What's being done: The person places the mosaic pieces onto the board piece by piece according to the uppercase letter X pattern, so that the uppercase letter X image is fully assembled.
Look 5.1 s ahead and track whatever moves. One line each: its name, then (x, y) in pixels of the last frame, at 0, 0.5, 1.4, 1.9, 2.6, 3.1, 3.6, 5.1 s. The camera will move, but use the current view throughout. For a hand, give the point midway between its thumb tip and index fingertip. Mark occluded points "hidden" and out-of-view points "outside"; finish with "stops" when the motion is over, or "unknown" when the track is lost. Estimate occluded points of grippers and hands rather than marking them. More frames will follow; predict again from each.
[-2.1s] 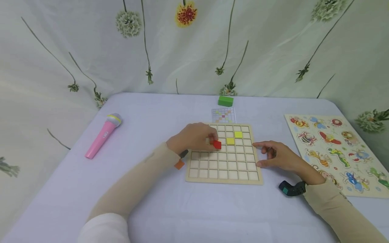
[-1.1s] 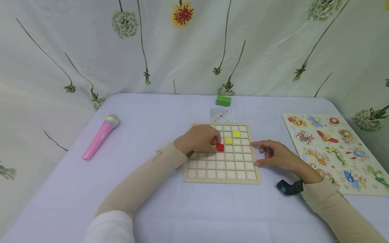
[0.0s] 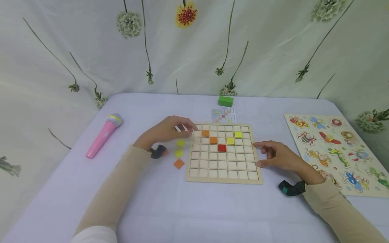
yellow square tile: (181, 143) (181, 143) (180, 143) (181, 139) (195, 140) (205, 151) (210, 153) (214, 155)
left hand: (186, 133) (171, 139) (169, 143) (171, 140) (185, 142) (194, 152) (198, 154) (197, 148)

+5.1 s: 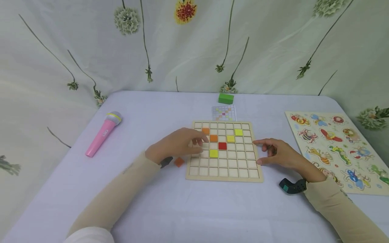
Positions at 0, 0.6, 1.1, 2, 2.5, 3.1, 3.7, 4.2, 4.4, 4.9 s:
orange square tile: (163, 151) (163, 151) (163, 151) (165, 149) (169, 145) (186, 143) (208, 144) (222, 147) (225, 151) (231, 153)
left hand: (197, 147) (170, 138) (154, 144) (154, 149) (159, 145) (176, 144) (197, 145) (209, 148) (214, 151) (218, 153)

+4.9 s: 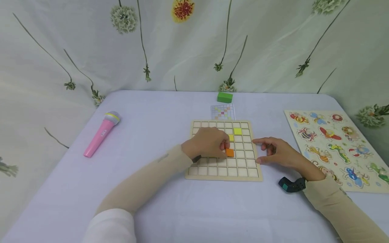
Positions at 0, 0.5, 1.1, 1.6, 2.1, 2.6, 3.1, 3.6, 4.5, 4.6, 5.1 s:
yellow square tile: (178, 151) (178, 151) (178, 151) (178, 151) (178, 151) (178, 151) (178, 151) (177, 149) (196, 149) (198, 151) (203, 159)
left hand: (217, 152) (219, 153) (210, 150) (196, 145) (177, 142) (167, 148) (168, 150) (167, 149) (186, 151) (188, 153) (193, 161)

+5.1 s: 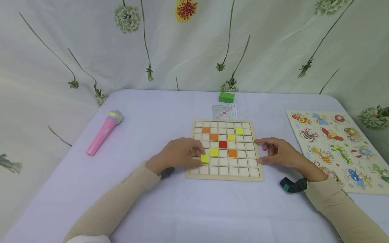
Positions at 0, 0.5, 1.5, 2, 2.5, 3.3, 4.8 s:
orange square tile: (179, 161) (179, 161) (179, 161) (179, 161) (181, 160) (187, 143) (240, 160)
left hand: (195, 160) (195, 162) (186, 152) (173, 156) (169, 158) (177, 144) (228, 160)

